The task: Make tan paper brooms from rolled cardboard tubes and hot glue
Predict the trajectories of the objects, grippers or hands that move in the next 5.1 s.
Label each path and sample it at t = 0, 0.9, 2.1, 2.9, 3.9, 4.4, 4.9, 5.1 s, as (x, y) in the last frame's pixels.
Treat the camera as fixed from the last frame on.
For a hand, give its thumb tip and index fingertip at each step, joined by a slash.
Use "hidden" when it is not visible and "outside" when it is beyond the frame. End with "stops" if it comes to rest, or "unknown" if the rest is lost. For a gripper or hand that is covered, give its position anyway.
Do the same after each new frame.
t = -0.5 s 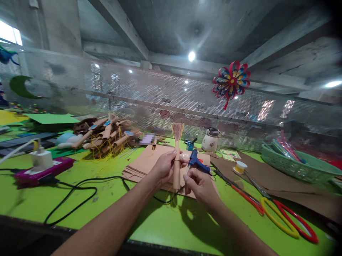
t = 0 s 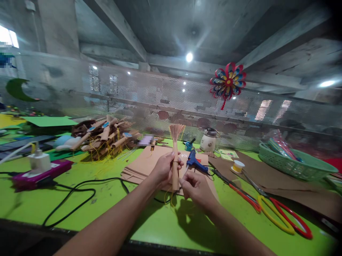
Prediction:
tan paper broom with yellow string: (175, 156) (177, 156) (175, 145) (179, 150) stops
left hand: (175, 154)/(179, 153) (178, 153)/(182, 151) (182, 152)/(182, 151) (180, 152)/(183, 148) (179, 150)/(180, 153) (176, 150)/(182, 153) (180, 153)/(185, 152) (177, 151)/(182, 151)
right hand: (180, 179)/(185, 189) (183, 171)/(181, 168) (181, 176)/(185, 178) (194, 160)/(186, 162) (187, 166)/(176, 174) (184, 170)/(177, 177) (184, 171)/(175, 177) (186, 168)/(179, 180)

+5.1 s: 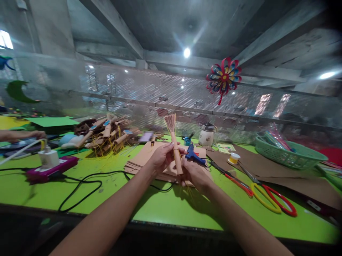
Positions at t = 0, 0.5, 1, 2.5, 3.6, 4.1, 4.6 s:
tan paper broom with yellow string: (175, 145) (173, 145) (174, 146) (174, 146) (160, 133) (158, 146) (157, 154)
left hand: (175, 145)/(180, 144) (173, 145)/(178, 143) (172, 146)/(178, 144) (174, 147)/(178, 143) (158, 132)/(164, 131) unknown
right hand: (182, 159)/(177, 171) (184, 162)/(185, 170) (180, 169)/(178, 174) (184, 158)/(186, 164) (184, 162)/(184, 171) (175, 172)/(181, 181) (175, 176)/(178, 184)

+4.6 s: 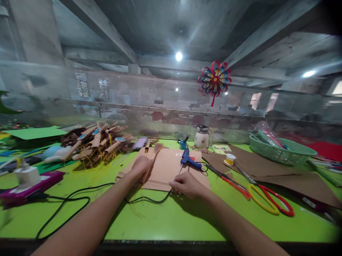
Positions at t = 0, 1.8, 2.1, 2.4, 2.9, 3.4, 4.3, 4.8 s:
brown paper strip: (215, 161) (215, 161) (215, 161) (215, 161) (215, 161) (215, 161) (215, 160) (215, 143)
left hand: (154, 159)/(151, 160) (166, 160)/(165, 162) (171, 163)/(169, 164) (180, 167)/(179, 174) (184, 179)/(181, 183) (179, 191)/(178, 198) (185, 192)/(181, 199) (184, 186)/(182, 193)

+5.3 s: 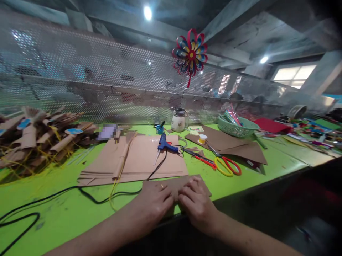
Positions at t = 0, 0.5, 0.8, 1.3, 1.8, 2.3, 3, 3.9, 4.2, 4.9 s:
brown paper strip: (176, 188) (171, 193) (173, 195) (174, 195) (174, 196) (175, 197) (171, 194) (186, 211) (199, 214) (186, 236)
scissors with red and yellow handles: (220, 157) (220, 157) (220, 157) (220, 157) (220, 157) (221, 159) (224, 162) stops
left hand: (170, 203)/(171, 205) (161, 209)/(165, 216) (165, 214)/(169, 214) (167, 220)/(170, 208) (172, 238)/(170, 208) (171, 239)/(174, 211) (170, 238)/(169, 211) (172, 193)/(171, 183) (181, 245)/(170, 212) (172, 248)/(179, 235)
right hand: (185, 198)/(180, 203) (192, 201)/(182, 201) (200, 205)/(187, 201) (202, 206)/(190, 201) (207, 200)/(198, 196) (235, 171)/(229, 168) (199, 190)/(201, 185) (212, 188)/(211, 181) (223, 192)/(227, 178) outside

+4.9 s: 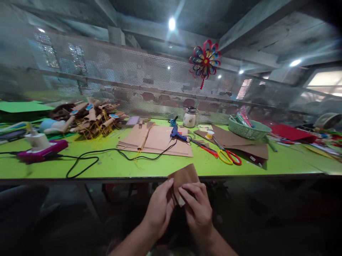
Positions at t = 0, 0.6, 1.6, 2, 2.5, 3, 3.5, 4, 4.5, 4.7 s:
brown paper strip: (184, 180) (182, 185) (185, 187) (190, 191) (186, 187) (181, 185) (188, 192) (185, 188) (186, 186) (184, 185)
left hand: (174, 180)/(180, 178) (177, 178)/(183, 176) (178, 181)/(181, 176) (179, 186)/(182, 180) (177, 184)/(179, 180) (173, 181)/(174, 176) (177, 186)/(180, 178) (177, 180)/(179, 182) stops
right hand: (189, 200)/(179, 189) (202, 194)/(198, 181) (198, 180)/(194, 182) (201, 172)/(200, 183) (193, 183)/(194, 189) (213, 175)/(207, 182) (201, 172)/(198, 180) (199, 179)/(198, 190) (200, 179)/(198, 187) (199, 180)/(196, 180)

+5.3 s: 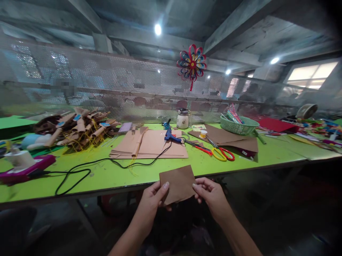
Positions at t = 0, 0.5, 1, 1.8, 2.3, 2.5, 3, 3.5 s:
brown paper strip: (178, 184) (176, 183) (174, 144) (172, 143) (173, 144) (175, 148) stops
scissors with red and yellow handles: (217, 148) (217, 148) (217, 148) (193, 185) (190, 180) (194, 178) (194, 172) (193, 173)
left hand: (170, 184)/(174, 181) (169, 185)/(168, 190) (165, 145)/(162, 148) (165, 145)/(165, 146) (166, 147)/(166, 148) (167, 149)/(168, 150) stops
right hand: (194, 186)/(192, 185) (194, 183)/(192, 184) (222, 155)/(217, 148) (198, 196)/(192, 196) (195, 186)/(187, 185) (202, 182)/(187, 180) (196, 177)/(187, 174) (192, 178)/(186, 173)

